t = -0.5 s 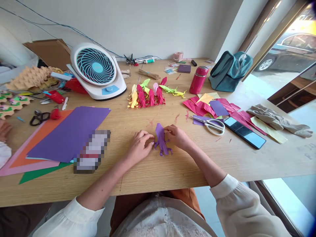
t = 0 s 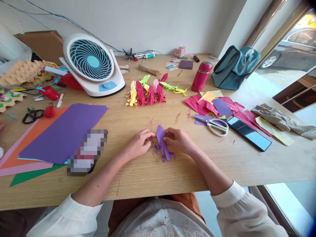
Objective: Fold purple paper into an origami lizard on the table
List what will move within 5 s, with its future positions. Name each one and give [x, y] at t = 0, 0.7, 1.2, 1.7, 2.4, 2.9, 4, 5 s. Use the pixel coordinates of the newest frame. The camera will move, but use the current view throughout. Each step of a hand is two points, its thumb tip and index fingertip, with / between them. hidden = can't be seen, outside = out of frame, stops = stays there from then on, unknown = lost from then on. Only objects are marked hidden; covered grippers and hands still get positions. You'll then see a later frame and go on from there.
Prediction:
left hand: [151, 142]/[157, 141] [153, 141]/[154, 143] [152, 140]/[157, 139] [159, 145]/[157, 138] [160, 146]/[161, 142] [162, 159]/[159, 151] [155, 154]/[155, 148] [157, 154]/[157, 151]
right hand: [165, 139]/[163, 138] [165, 145]/[164, 141] [166, 143]/[166, 142] [166, 146]/[164, 146] [166, 141]/[168, 139] [166, 137]/[164, 128] [163, 141]/[158, 137] [166, 137]/[162, 127]

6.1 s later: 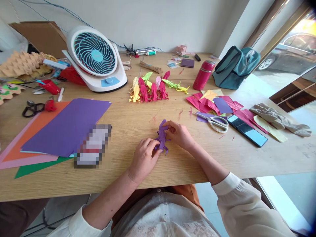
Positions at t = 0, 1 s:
left hand: [159, 149]/[160, 146] [152, 141]/[154, 140]
right hand: [166, 132]/[163, 128] [177, 132]/[173, 129]

